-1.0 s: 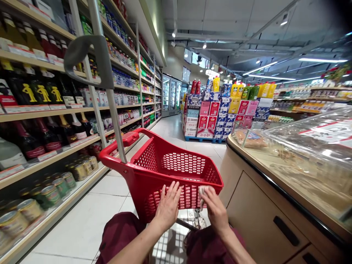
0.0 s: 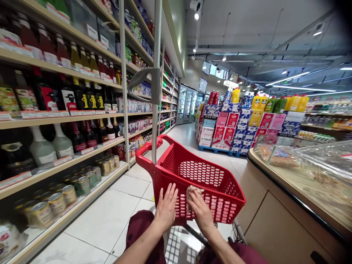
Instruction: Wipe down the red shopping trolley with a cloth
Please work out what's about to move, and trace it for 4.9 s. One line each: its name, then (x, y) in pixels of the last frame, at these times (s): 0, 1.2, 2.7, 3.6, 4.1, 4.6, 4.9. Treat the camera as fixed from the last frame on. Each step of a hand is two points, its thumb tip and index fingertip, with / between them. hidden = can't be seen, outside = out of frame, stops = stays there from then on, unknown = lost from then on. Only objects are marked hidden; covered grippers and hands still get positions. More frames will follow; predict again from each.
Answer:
crumpled off-white cloth: (192, 191) (162, 173) (213, 196) (227, 191) (208, 196) (194, 200) (188, 190)
left hand: (175, 206)/(178, 190) (146, 197)/(149, 179) (207, 211)/(204, 213) (198, 209)/(204, 197) (185, 209)/(192, 193) (178, 206)/(184, 190) (168, 204)/(176, 187)
right hand: (193, 205)/(186, 200) (163, 186)/(158, 182) (217, 203)/(210, 194) (229, 211)/(221, 203) (210, 208)/(202, 203) (195, 206)/(189, 203) (189, 201)/(183, 197)

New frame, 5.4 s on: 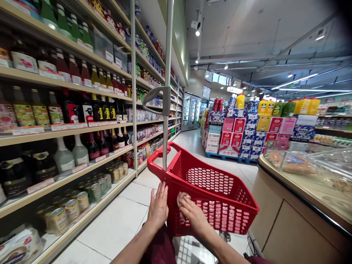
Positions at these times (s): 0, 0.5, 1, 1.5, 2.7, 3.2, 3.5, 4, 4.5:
crumpled off-white cloth: (182, 199) (166, 184) (173, 174) (190, 180) (236, 194) (247, 198) (226, 189) (213, 187) (220, 188)
left hand: (162, 203)/(168, 186) (155, 202)/(157, 184) (164, 188)/(168, 173) (185, 187)/(186, 176) (188, 196)/(191, 180) stops
right hand: (183, 203)/(178, 202) (166, 195)/(161, 192) (178, 179)/(173, 171) (193, 183)/(189, 174) (238, 201)/(232, 193) (243, 203)/(238, 193) (230, 201)/(225, 190) (218, 197)/(211, 186) (223, 197)/(217, 188)

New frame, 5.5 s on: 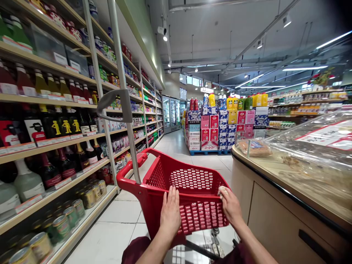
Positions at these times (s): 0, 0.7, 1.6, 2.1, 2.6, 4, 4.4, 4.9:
crumpled off-white cloth: (222, 191) (201, 189) (208, 190) (209, 190) (209, 190) (202, 191) (185, 189) (187, 190)
left hand: (177, 209)/(178, 190) (176, 210)/(177, 191) (177, 210)/(177, 191) (177, 211)/(177, 191) (177, 211)/(178, 192) (173, 208)/(173, 190) (169, 208)/(170, 190) (169, 210)/(170, 191)
right hand: (219, 197)/(213, 189) (209, 201)/(201, 192) (214, 204)/(208, 192) (215, 203)/(208, 191) (214, 202)/(206, 192) (204, 202)/(197, 189) (193, 203)/(185, 191) (193, 203)/(185, 191)

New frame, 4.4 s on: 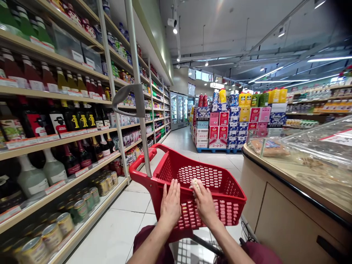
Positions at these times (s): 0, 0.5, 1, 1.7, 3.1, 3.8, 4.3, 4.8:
crumpled off-white cloth: (195, 184) (196, 185) (187, 183) (174, 182) (171, 187) (191, 186) (202, 188) (223, 190)
left hand: (179, 201)/(180, 184) (179, 202)/(180, 184) (185, 198)/(186, 182) (171, 185)/(176, 179) (173, 189)/(174, 184) (160, 192)/(167, 178) (176, 198)/(176, 182) (180, 201)/(179, 183)
right hand: (202, 198)/(194, 186) (202, 198)/(195, 186) (187, 194)/(185, 181) (201, 199)/(199, 186) (176, 192)/(176, 179) (191, 191)/(186, 180) (208, 198)/(198, 184) (226, 201)/(218, 186)

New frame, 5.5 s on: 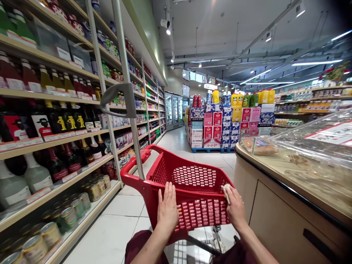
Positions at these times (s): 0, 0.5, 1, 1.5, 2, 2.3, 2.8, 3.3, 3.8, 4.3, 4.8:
crumpled off-white cloth: (227, 191) (224, 191) (214, 191) (200, 190) (194, 191) (203, 191) (204, 190) (203, 189) (186, 188) (159, 182) (160, 190)
left hand: (174, 205)/(174, 186) (174, 206)/(174, 187) (174, 207)/(175, 187) (175, 207)/(175, 187) (174, 207)/(175, 188) (168, 204)/(168, 185) (170, 205)/(168, 186) (169, 205)/(169, 187) (137, 184)/(137, 174) (141, 192)/(146, 178) (141, 191)/(149, 178)
right hand: (227, 202)/(219, 186) (223, 200)/(216, 185) (213, 201)/(206, 186) (203, 201)/(195, 186) (200, 202)/(191, 186) (203, 203)/(195, 187) (203, 201)/(196, 185) (203, 201)/(195, 185) (189, 201)/(181, 185) (157, 201)/(149, 192) (160, 206)/(151, 199)

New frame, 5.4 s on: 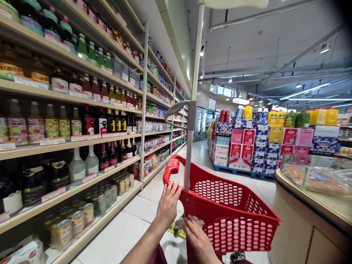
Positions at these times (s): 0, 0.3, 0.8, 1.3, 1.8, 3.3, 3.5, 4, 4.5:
crumpled off-white cloth: (193, 222) (196, 200) (194, 206) (192, 173) (190, 175) (195, 135) (192, 173) (189, 179) (193, 160)
left hand: (171, 199)/(183, 186) (174, 200)/(185, 187) (176, 199)/(186, 185) (173, 195)/(178, 176) (173, 198)/(179, 180) stops
right hand: (191, 227)/(183, 217) (195, 216)/(188, 207) (195, 217)/(186, 208) (192, 187)/(184, 179) (193, 181)/(183, 174) (195, 153)/(185, 144) (192, 178)/(180, 172) (193, 186)/(183, 180) (198, 174)/(187, 167)

